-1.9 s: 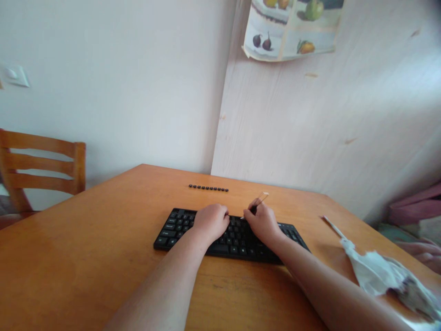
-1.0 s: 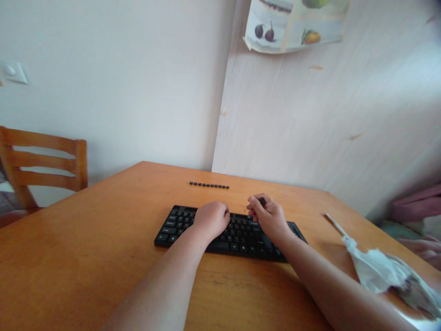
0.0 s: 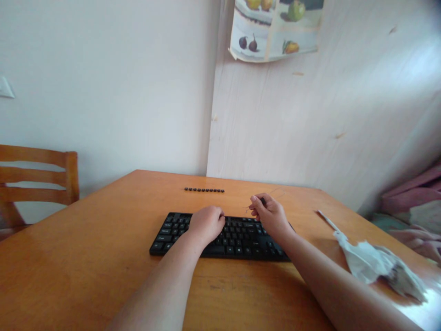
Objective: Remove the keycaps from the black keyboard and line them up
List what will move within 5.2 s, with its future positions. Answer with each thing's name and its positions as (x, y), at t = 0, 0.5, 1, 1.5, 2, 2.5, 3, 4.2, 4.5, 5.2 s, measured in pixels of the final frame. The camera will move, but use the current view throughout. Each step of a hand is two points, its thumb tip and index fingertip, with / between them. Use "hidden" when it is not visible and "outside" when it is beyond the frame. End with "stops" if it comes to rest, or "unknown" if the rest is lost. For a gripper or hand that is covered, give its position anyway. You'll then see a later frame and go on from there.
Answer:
wire keycap puller with black handle: (263, 201) (262, 202) (261, 205) (258, 208) (255, 209) (250, 210) (252, 208) (261, 202) (258, 205) (249, 213)
left hand: (224, 218)/(223, 220) (223, 217)/(223, 220) (224, 217)/(223, 220) (224, 217)/(223, 221) (224, 217)/(224, 220) (224, 217)/(223, 220) (224, 217)/(223, 221) (230, 212)/(231, 207) (239, 212)/(238, 211) (233, 211)/(231, 205)
right hand: (253, 198)/(253, 202) (251, 200)/(253, 204) (250, 202)/(253, 209) (248, 205)/(251, 211) (245, 207)/(248, 213) (243, 209)/(246, 215) (244, 209)/(247, 214) (252, 198)/(254, 206) (247, 200)/(248, 209) (239, 213)/(235, 208)

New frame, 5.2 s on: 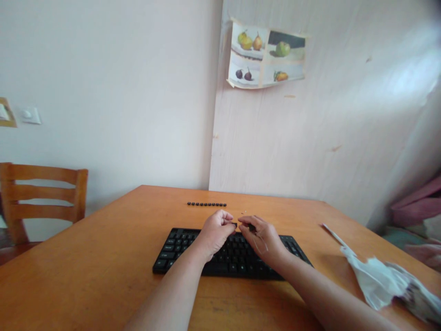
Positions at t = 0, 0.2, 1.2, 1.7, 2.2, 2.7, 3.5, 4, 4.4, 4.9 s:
wire keycap puller with black handle: (252, 228) (250, 230) (246, 205) (237, 202) (235, 202) (236, 203) (237, 203) (241, 197) (261, 203) (267, 218)
small black keycap: (236, 225) (237, 226) (237, 205) (230, 204) stops
left hand: (235, 226)/(233, 219) (236, 227)/(234, 220) (227, 231)/(224, 239) stops
right hand: (241, 227)/(238, 223) (241, 231)/(237, 225) (240, 208)/(240, 209) (233, 207)/(233, 207) (231, 207)/(231, 207) (233, 208)/(232, 207) (234, 208)/(234, 207) (235, 199)/(237, 204) (251, 205)/(253, 207) (257, 214)/(260, 223)

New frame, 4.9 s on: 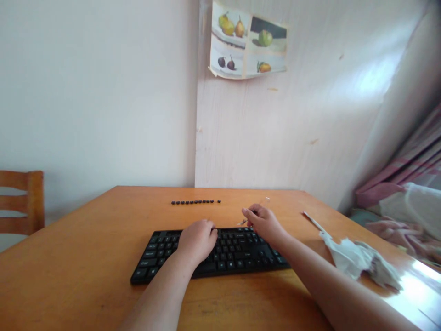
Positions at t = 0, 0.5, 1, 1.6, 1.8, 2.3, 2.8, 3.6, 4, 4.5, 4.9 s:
wire keycap puller with black handle: (254, 212) (252, 217) (246, 218) (246, 219) (248, 219) (252, 218) (255, 214) (252, 216) (244, 230) (245, 229) (249, 207)
small black keycap: hidden hidden hidden hidden hidden (240, 230) (237, 224) (227, 227) (228, 227) (230, 224) (236, 207)
left hand: (216, 230)/(214, 236) (216, 230)/(213, 236) (216, 230)/(213, 236) (217, 231)/(213, 237) (217, 230)/(213, 237) (217, 231)/(213, 237) (219, 227)/(219, 227) (228, 231)/(228, 222) (227, 226)/(225, 218) (220, 218)/(222, 215) (214, 226)/(215, 230)
right hand: (245, 209)/(247, 218) (242, 214)/(248, 223) (239, 218)/(245, 224) (239, 219)/(243, 224) (240, 219)/(244, 226) (244, 216)/(247, 224) (245, 210)/(248, 218) (242, 214)/(237, 213) (233, 232)/(230, 226) (235, 230)/(232, 226) (239, 211)/(238, 212)

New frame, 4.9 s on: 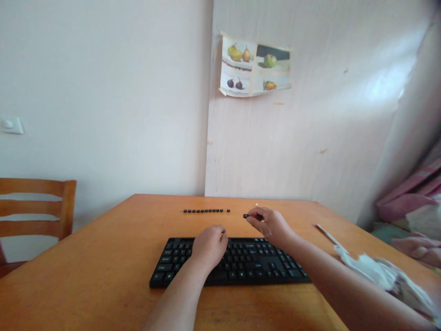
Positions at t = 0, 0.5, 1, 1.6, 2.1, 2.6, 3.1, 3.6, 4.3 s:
wire keycap puller with black handle: (258, 217) (246, 207) (240, 207) (239, 209) (241, 209) (251, 222) (242, 263) (242, 280) (241, 282)
small black keycap: (245, 216) (238, 209) (234, 211) stops
left hand: (225, 234)/(225, 238) (224, 238)/(223, 246) (224, 238)/(223, 247) (224, 239)/(224, 248) (224, 239)/(224, 247) (230, 240)/(227, 246) (223, 243)/(224, 242) (158, 292)/(161, 271) (155, 300)/(148, 274)
right hand: (249, 220)/(248, 221) (241, 212)/(241, 212) (236, 213)/(237, 213) (236, 213)/(236, 213) (236, 212)/(237, 210) (242, 224)/(241, 220) (237, 266)/(232, 248) (235, 300)/(231, 273) (235, 301)/(233, 273)

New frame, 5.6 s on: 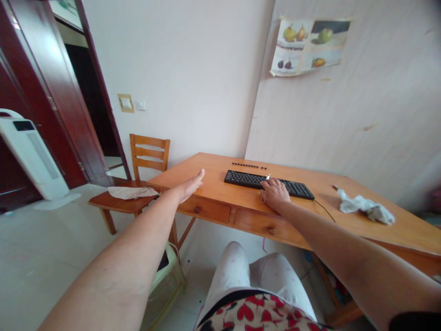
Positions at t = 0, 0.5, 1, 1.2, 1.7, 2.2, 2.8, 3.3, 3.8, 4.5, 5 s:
wire keycap puller with black handle: (265, 186) (267, 187) (263, 186) (259, 187) (256, 184) stops
left hand: (201, 172)/(203, 175) (206, 176)/(206, 179) (201, 178)/(205, 177) (202, 178)/(206, 177) (209, 178)/(206, 177) (209, 180)/(208, 180) (211, 181)/(208, 184) (215, 181)/(206, 188) (220, 180)/(213, 184) (234, 178)/(222, 168) (233, 178)/(222, 169)
right hand: (263, 191)/(261, 184) (265, 190)/(263, 183) (260, 191)/(259, 183) (255, 189)/(255, 180) (251, 187)/(252, 178) stops

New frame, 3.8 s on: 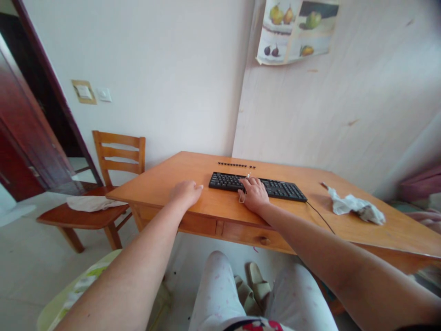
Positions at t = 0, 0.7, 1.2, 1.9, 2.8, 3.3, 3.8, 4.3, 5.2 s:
left hand: (202, 187)/(195, 191) (219, 184)/(206, 171) stops

